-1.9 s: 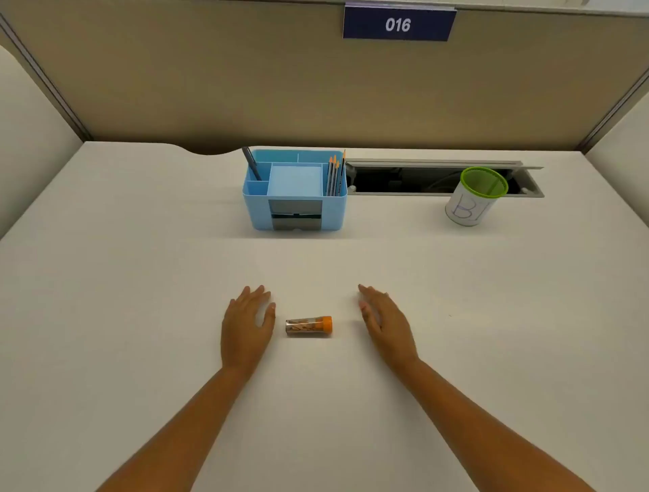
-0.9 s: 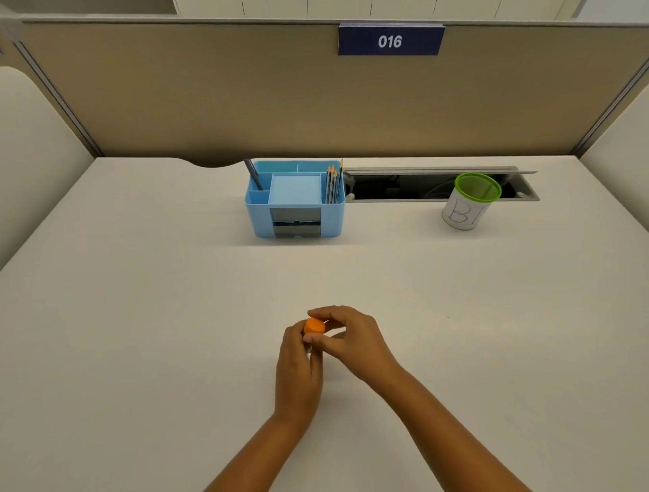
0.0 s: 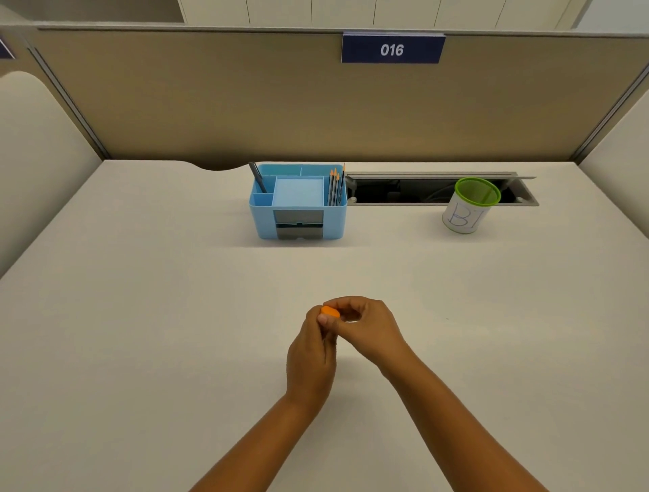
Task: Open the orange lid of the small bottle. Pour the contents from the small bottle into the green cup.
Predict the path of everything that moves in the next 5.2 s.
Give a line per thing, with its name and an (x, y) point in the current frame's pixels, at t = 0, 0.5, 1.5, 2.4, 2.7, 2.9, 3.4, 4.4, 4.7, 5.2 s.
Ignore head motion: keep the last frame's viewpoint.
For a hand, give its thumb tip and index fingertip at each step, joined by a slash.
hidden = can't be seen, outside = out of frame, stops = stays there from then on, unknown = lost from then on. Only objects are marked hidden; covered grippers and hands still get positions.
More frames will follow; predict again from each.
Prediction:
small clear bottle: hidden (321, 320) (309, 320) (408, 264) (482, 208) (507, 188) (508, 188) (510, 168) (509, 162) (503, 165)
orange bottle lid: (331, 311) (332, 307) (338, 330) stops
left hand: (331, 322)/(335, 309) (331, 322)/(330, 303) (317, 322)/(317, 310) (384, 302)/(364, 265) (369, 321)/(348, 288) (367, 322)/(345, 295) (361, 324)/(342, 292) (369, 311)/(348, 308) (365, 310)/(347, 318) (359, 329)/(344, 298)
right hand: (318, 313)/(321, 304) (325, 306)/(326, 294) (332, 327)/(337, 317) (418, 260)/(407, 261) (496, 204)/(494, 201) (521, 186)/(524, 192) (506, 176)/(531, 178) (501, 166)/(523, 149) (499, 161)/(522, 143) (490, 168)/(505, 149)

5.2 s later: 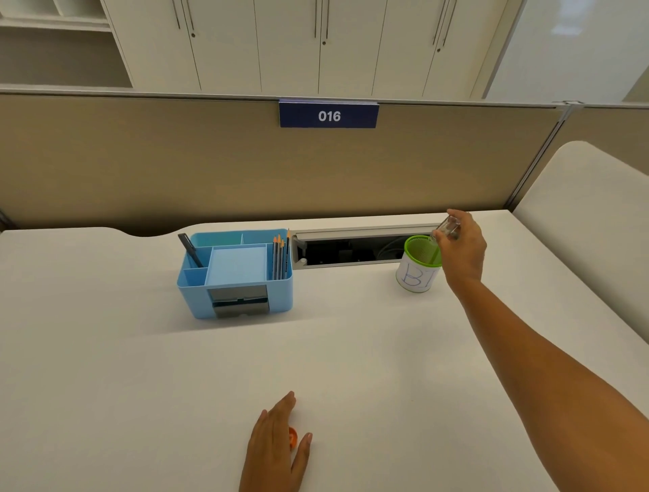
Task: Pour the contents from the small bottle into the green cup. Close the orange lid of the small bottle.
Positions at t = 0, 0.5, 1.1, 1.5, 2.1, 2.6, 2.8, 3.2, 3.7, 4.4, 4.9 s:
small clear bottle: (447, 227) (445, 216) (369, 297) (320, 380) (311, 417) (304, 415) (304, 414) (311, 412) (310, 401) (315, 403) (311, 399)
orange bottle lid: (292, 438) (292, 438) (292, 438) (285, 435) (268, 433) (275, 426) (278, 423) (278, 417) (282, 406) (287, 404) (281, 402)
left hand: (314, 430)/(295, 389) (309, 414)/(295, 402) (307, 434)/(281, 419) (294, 442)/(281, 416) (277, 443)/(267, 416) (285, 432)/(278, 404) (287, 425)/(282, 401) (288, 424)/(279, 400) (285, 406)/(292, 396) (294, 408)/(294, 395) (288, 399)/(291, 394)
right hand: (435, 231)/(447, 212) (438, 216)/(450, 198) (375, 298)/(385, 297) (326, 378)/(333, 370) (310, 411)/(327, 390) (297, 415)/(318, 390) (292, 420)/(310, 394) (301, 416)/(320, 391) (307, 402)/(325, 376) (313, 393)/(330, 378) (307, 388)/(323, 376)

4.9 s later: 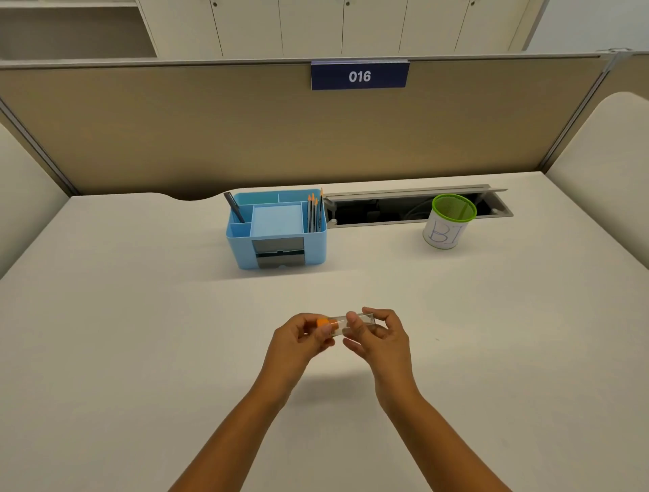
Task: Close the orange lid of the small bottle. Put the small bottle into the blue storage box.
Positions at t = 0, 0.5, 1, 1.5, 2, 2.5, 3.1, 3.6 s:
small clear bottle: (350, 324) (354, 319) (351, 324) (334, 326) (313, 330) (313, 324) (306, 269) (285, 220)
orange bottle lid: (324, 325) (332, 316) (330, 319) (318, 312) (304, 313) (303, 310) (282, 270) (264, 220)
left hand: (331, 321)/(333, 318) (328, 310)/(327, 301) (329, 323)/(335, 304) (307, 299)/(329, 289) (299, 301)/(334, 319) (295, 299)/(323, 307) (269, 277)/(274, 271) (267, 239)/(259, 221)
right hand: (347, 313)/(359, 307) (356, 312)/(365, 307) (360, 310)/(357, 324) (344, 313)/(329, 324) (320, 323)/(304, 328) (322, 315)/(304, 319) (321, 259)/(327, 264) (299, 221)/(306, 219)

